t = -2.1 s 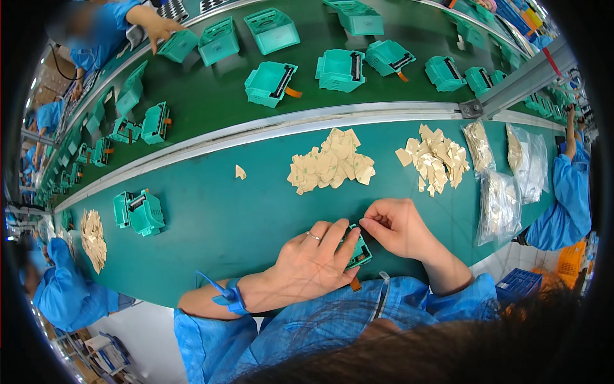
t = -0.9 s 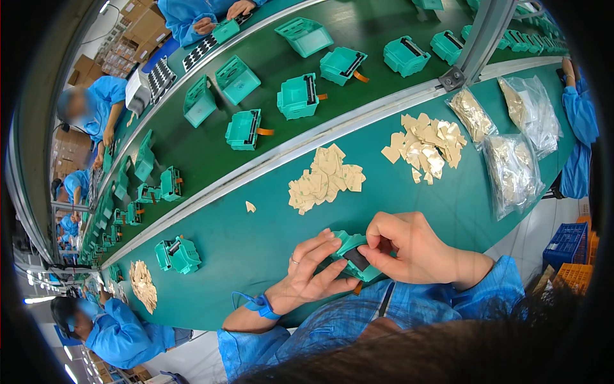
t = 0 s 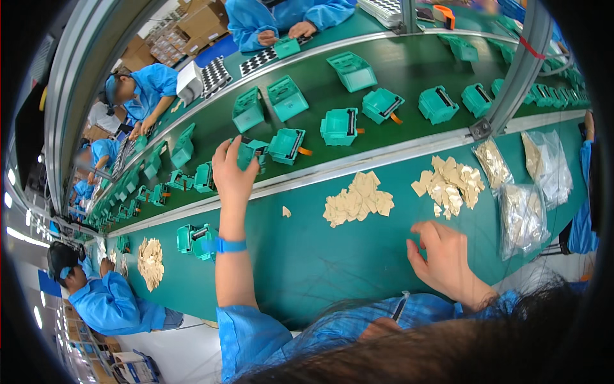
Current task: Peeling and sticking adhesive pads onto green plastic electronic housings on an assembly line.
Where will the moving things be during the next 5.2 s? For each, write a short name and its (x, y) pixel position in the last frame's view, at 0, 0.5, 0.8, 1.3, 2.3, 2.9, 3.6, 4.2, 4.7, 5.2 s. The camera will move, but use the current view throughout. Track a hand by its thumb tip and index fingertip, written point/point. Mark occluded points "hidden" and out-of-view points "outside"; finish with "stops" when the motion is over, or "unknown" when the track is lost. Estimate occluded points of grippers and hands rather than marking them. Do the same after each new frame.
green plastic housing: (251, 154) (244, 146) (226, 156) stops
black adhesive pad: hidden hidden hidden hidden (389, 211) (404, 201) (410, 198) (413, 208) (411, 215) (409, 219)
left hand: (255, 160)/(240, 139) (246, 154)/(229, 138) (325, 147)/(322, 127) (371, 188)/(366, 216) (384, 218)/(388, 216) (396, 211)/(396, 210) (404, 210)/(404, 207) (409, 226)/(409, 219) (408, 232)/(409, 225) (408, 231)/(408, 225)
right hand: (413, 245)/(418, 233) (415, 239)/(421, 234) (390, 244)/(397, 241) (418, 224)/(422, 223) (397, 215)/(398, 209) (435, 190)/(436, 191) (415, 208)/(419, 207) (416, 221)/(418, 219) stops

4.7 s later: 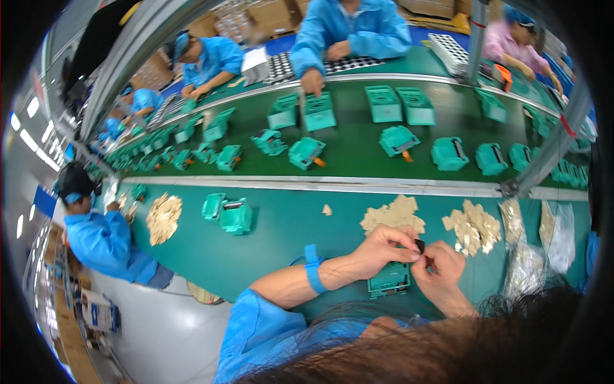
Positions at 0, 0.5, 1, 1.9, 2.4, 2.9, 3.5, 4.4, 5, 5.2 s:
green plastic housing: (389, 279) (389, 279) (389, 279) (410, 277) (414, 275) (416, 272) (420, 269) (446, 255) (441, 240) (396, 149)
black adhesive pad: (419, 246) (417, 248) (412, 266) (430, 267) (429, 267) (430, 266) (430, 266) (431, 267) (411, 251) (347, 144)
left hand: (412, 261)/(415, 254) (412, 259)/(415, 253) (400, 256)/(407, 237) (403, 294)/(403, 271) (406, 294)/(406, 270) (408, 292)/(411, 267) (411, 291)/(413, 264) (412, 289)/(415, 267) (402, 271)/(410, 250) (354, 166)/(345, 144)
right hand: (422, 254)/(424, 252) (419, 256)/(422, 253) (463, 242)/(467, 235) (421, 262)/(430, 265) (421, 263)/(429, 264) (422, 262)/(430, 264) (423, 259)/(428, 260) (436, 265)/(449, 262) (443, 257)/(452, 249) (457, 255)/(467, 245)

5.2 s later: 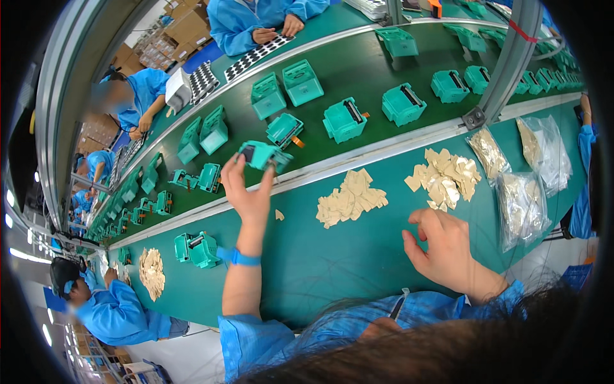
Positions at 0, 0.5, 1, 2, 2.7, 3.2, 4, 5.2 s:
green plastic housing: (264, 156) (234, 157) stops
green plastic housing: (344, 120) (344, 120) (345, 164) (376, 257) stops
black adhesive pad: hidden hidden hidden (378, 193) (381, 194) (379, 197) (392, 189) (402, 200)
left hand: (267, 170)/(243, 155) (317, 145)/(312, 123) (336, 147)/(338, 156) (370, 200)/(372, 187) (374, 201)/(374, 196) (379, 203)/(377, 200) (387, 199)/(386, 194) (404, 211)/(403, 207)
right hand: (409, 234)/(415, 220) (389, 240)/(397, 237) (400, 220)/(408, 219) (381, 199)/(382, 188) (380, 202)/(380, 192) (388, 200)/(390, 196) (405, 192)/(406, 185) (412, 207)/(415, 205)

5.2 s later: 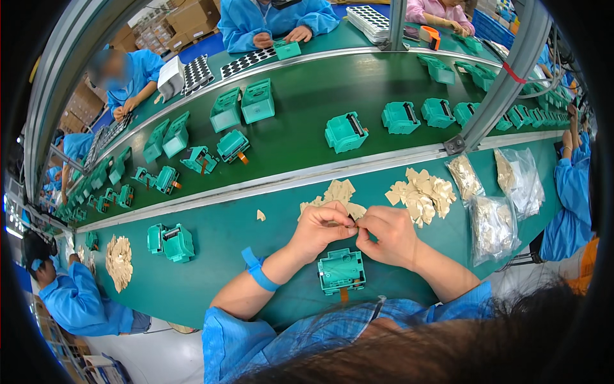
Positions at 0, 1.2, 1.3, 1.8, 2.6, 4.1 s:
green plastic housing: (342, 272) (357, 274) (363, 274) (374, 274) (372, 273) (367, 253)
black adhesive pad: (352, 222) (389, 231) (387, 241) (387, 249) hidden (380, 247)
left hand: (353, 232)/(352, 229) (348, 279)/(358, 261) (355, 283)/(361, 258) (363, 280)/(363, 257) stops
right hand: (362, 230)/(364, 228) (372, 235)/(378, 234) (374, 241)/(380, 241) (376, 248)/(384, 249) (374, 245)/(379, 245) (388, 244)/(396, 238)

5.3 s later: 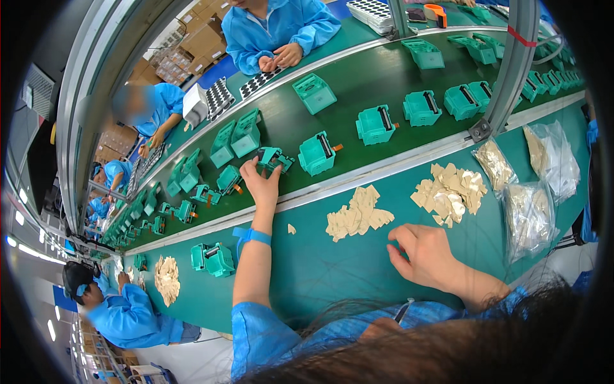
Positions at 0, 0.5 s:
left hand: (279, 168)/(258, 157) (321, 205)/(314, 188)
right hand: (394, 248)/(398, 242) (384, 142)/(380, 137)

